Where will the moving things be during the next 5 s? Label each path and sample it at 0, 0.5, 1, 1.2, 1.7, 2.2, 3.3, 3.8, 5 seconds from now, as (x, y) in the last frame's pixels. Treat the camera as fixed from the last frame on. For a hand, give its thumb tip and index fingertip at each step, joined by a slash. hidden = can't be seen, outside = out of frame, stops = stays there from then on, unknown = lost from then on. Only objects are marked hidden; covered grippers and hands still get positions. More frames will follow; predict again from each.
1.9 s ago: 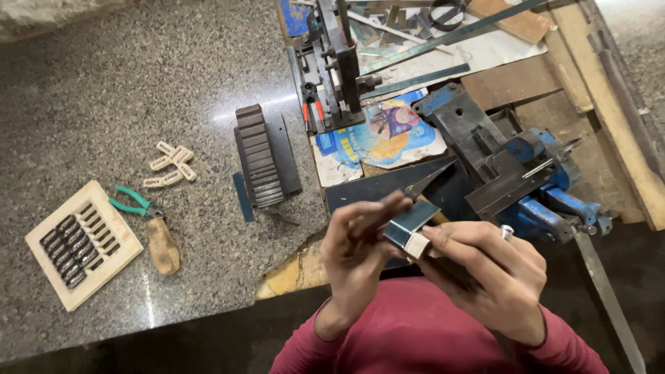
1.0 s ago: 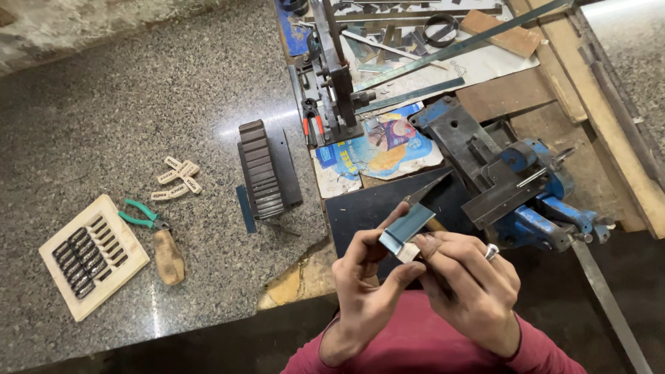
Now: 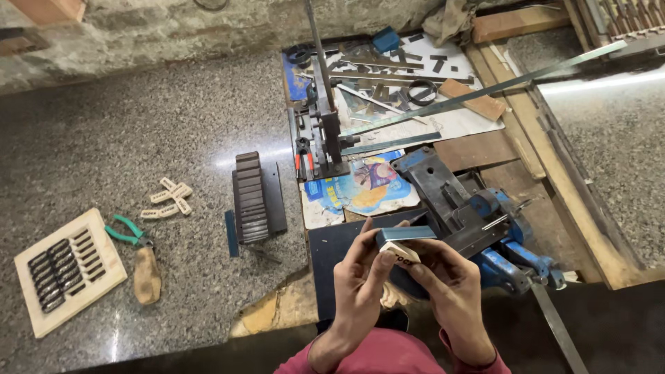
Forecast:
bent blue steel strip: (404, 235) (415, 236) (456, 247) (460, 252) (408, 260) (281, 256) (283, 209) (283, 209) (279, 205)
small lettered wooden block: (400, 255) (412, 250) (448, 262) (452, 265) (401, 271) hidden hidden hidden hidden
hammer with wooden handle: (430, 280) (430, 280) (430, 280) (430, 280) (430, 280) (430, 280) (411, 249) (312, 245) (341, 260)
left hand: (387, 254)/(391, 231) (398, 250)/(402, 238) (443, 260)/(442, 236) (450, 264)/(446, 238) (387, 269)/(382, 244) (271, 264)/(276, 237) (282, 218)/(278, 204) (281, 218)/(278, 202) (275, 213)/(271, 201)
right hand: (414, 267)/(412, 240) (425, 265)/(422, 245) (453, 279)/(458, 256) (454, 284)/(458, 262) (404, 287)/(408, 263) (284, 264)/(287, 251) (408, 247)/(420, 237) (314, 244)/(318, 220) (337, 255)/(343, 238)

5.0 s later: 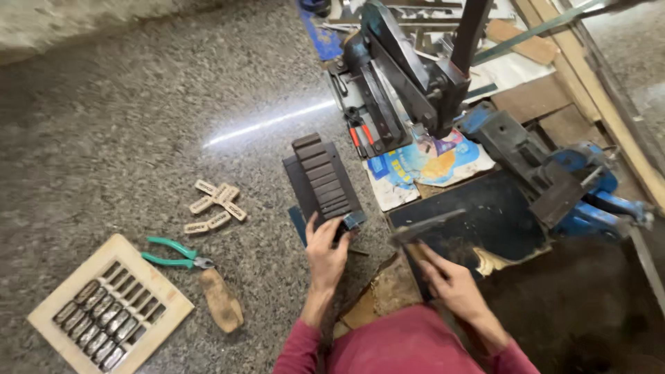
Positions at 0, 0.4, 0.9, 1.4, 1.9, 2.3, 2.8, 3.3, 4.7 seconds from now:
bent blue steel strip: (353, 220) (384, 230) (425, 263) (433, 281) (533, 349) (507, 338) (360, 239) (354, 230) (358, 233)
small lettered wooden block: hidden (380, 244) (417, 276) (468, 310) (534, 354) (500, 321) hidden hidden hidden
hammer with wooden handle: (435, 273) (477, 264) (475, 275) (475, 275) (475, 275) (475, 275) (473, 261) (468, 287) (447, 278)
left hand: (349, 230)/(342, 216) (383, 252)/(368, 224) (406, 282)/(399, 251) (410, 290)/(411, 262) outside/(536, 330) (500, 340)/(503, 305) (356, 246)/(354, 224) (350, 236)/(351, 218) (353, 238)/(350, 218)
right hand: (425, 267)/(423, 245) (456, 255)/(455, 240) (428, 290)/(427, 264) (431, 295)/(440, 278) (534, 349)/(568, 357) (499, 329)/(517, 310) (461, 263)/(477, 243) (453, 268)/(452, 243) (434, 262)/(432, 241)

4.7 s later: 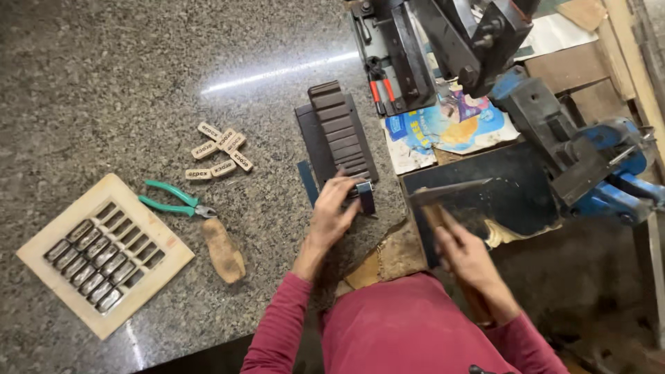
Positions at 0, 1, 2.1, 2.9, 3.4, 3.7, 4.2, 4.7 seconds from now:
bent blue steel strip: (365, 195) (470, 237) (493, 246) (373, 181) (372, 178) (366, 178) (362, 187) (362, 186)
small lettered wooden block: hidden (459, 255) (484, 267) hidden hidden hidden hidden hidden
hammer with wooden handle: (453, 249) (561, 260) (561, 260) (472, 226) (460, 234) (429, 208) (418, 206) (419, 214)
left hand: (359, 201)/(359, 179) (449, 263)/(443, 231) (472, 268)/(463, 240) (360, 191)/(361, 172) (361, 191)/(359, 169) (356, 194)/(353, 174) stops
right hand: (439, 232)/(439, 211) (469, 272)/(462, 248) (480, 279)/(511, 263) (448, 230)/(468, 205) (443, 232)/(447, 198) (421, 224)/(418, 188) (413, 221)/(404, 187) (415, 225)/(407, 195)

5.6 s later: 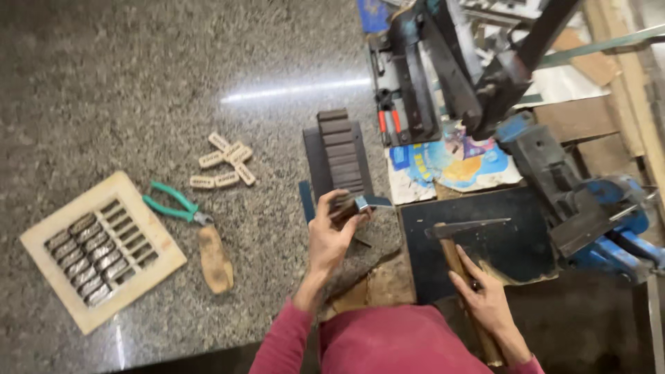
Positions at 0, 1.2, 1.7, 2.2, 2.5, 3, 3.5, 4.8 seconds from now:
bent blue steel strip: (369, 203) (434, 238) (447, 306) (455, 301) (438, 316) (401, 273) (369, 222) (371, 228)
small lettered wooden block: hidden (424, 250) (456, 282) (465, 312) (447, 291) (404, 255) hidden (378, 217)
hammer with wooden handle: (463, 285) hidden (498, 274) (498, 274) (498, 274) (498, 274) (476, 267) (475, 272)
left hand: (360, 215)/(347, 193) (408, 255)/(402, 238) (425, 299)/(430, 274) (441, 324)/(443, 306) (433, 308)/(431, 286) (399, 259)/(390, 247) (363, 226)/(365, 205) (368, 225)/(360, 199)
right hand: (451, 277)/(457, 247) (432, 260)/(441, 241) (452, 288)/(478, 282) (461, 307)/(477, 307) (440, 298)/(461, 290) (415, 269)/(424, 244) (465, 253)/(476, 229) (457, 258)/(463, 229)

